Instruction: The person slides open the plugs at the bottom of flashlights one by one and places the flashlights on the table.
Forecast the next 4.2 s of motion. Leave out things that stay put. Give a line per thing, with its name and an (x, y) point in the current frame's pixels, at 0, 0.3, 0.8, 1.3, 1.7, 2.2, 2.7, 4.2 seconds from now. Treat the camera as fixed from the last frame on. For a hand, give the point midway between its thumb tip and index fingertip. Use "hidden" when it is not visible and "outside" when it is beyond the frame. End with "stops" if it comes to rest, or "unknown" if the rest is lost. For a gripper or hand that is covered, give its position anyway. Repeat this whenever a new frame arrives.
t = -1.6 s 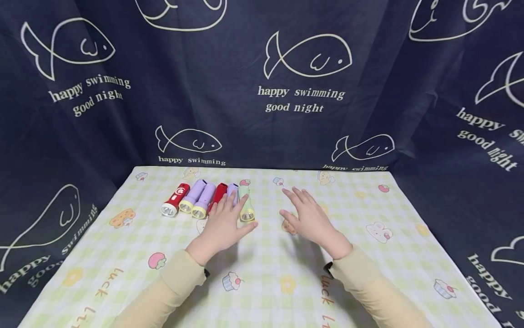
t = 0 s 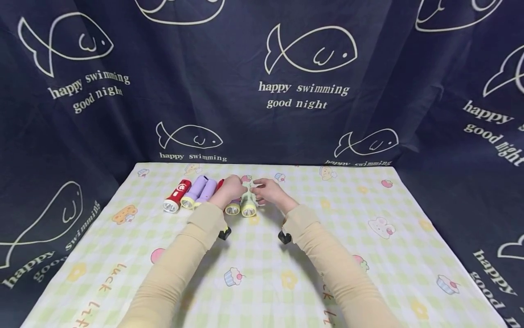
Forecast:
light green flashlight: (248, 200) (248, 200) (251, 200) (254, 197) (256, 192) (259, 190) (260, 187) (267, 190)
left hand: (249, 189) (248, 194) (250, 195) (257, 190) (261, 184) (261, 179) (263, 177) (270, 181)
right hand: (256, 186) (254, 189) (254, 192) (260, 189) (263, 184) (266, 181) (269, 181) (277, 180)

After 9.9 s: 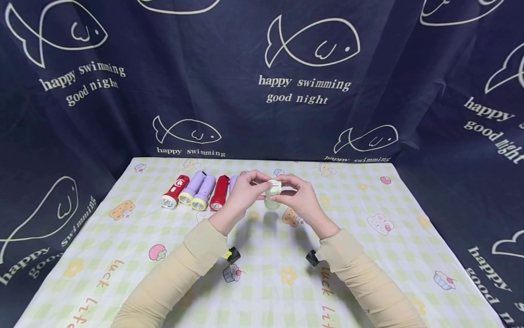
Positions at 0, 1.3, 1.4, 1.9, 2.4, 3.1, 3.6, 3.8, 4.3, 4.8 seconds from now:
light green flashlight: (273, 196) (266, 199) (266, 200) (268, 200) (272, 200) (278, 190) (280, 184) stops
right hand: (278, 188) (270, 192) (270, 193) (270, 193) (277, 190) (285, 179) (287, 173) stops

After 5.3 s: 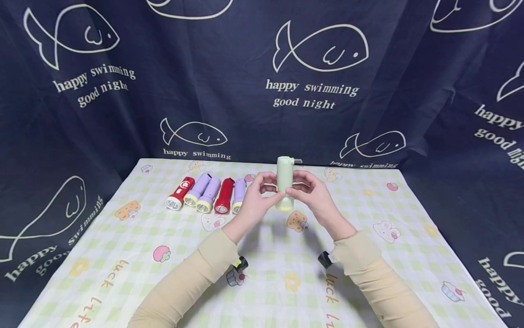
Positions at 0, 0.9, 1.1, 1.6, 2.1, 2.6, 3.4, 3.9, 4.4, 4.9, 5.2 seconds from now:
light green flashlight: (285, 183) (292, 180) (298, 179) (309, 180) (319, 180) (324, 186) (330, 194) (330, 197) (328, 201) stops
left hand: (286, 186) (294, 181) (299, 181) (311, 186) (322, 186) (329, 190) (335, 198) (336, 202) (334, 205) stops
right hand: (293, 183) (302, 179) (308, 179) (318, 179) (329, 180) (335, 184) (339, 192) (339, 196) (337, 200) stops

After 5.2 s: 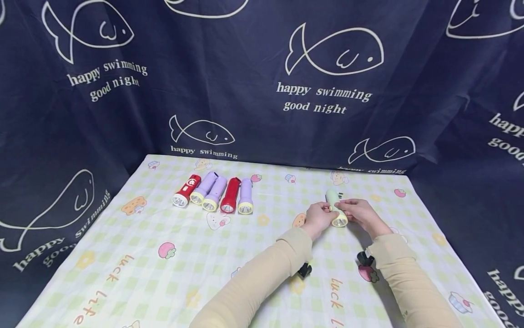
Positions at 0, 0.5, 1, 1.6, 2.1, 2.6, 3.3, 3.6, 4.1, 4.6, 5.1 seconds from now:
left hand: (340, 209) (340, 211) (336, 203) (325, 197) (312, 194) (294, 194) (270, 194) (264, 194) (258, 194) stops
right hand: (343, 204) (345, 204) (344, 196) (334, 189) (318, 185) (303, 188) (289, 191) (286, 192) (287, 192) (283, 192) (278, 192)

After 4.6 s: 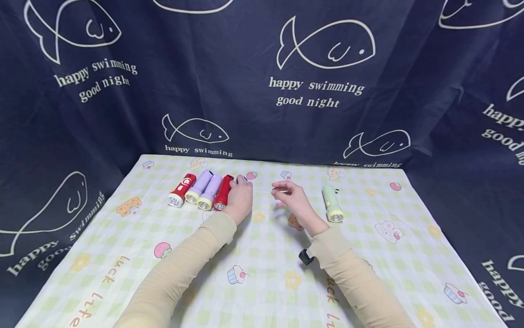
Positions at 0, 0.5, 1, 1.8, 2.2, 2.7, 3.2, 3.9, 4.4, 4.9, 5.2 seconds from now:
purple flashlight with yellow rim: (243, 190) (244, 188) (251, 184) (262, 182) (265, 186) (268, 187) (274, 187) (272, 190) (272, 190) (271, 188) (271, 185)
left hand: (251, 189) (252, 190) (261, 187) (272, 184) (275, 186) (278, 187) (277, 181) (277, 174) (278, 175) (276, 173) (275, 170)

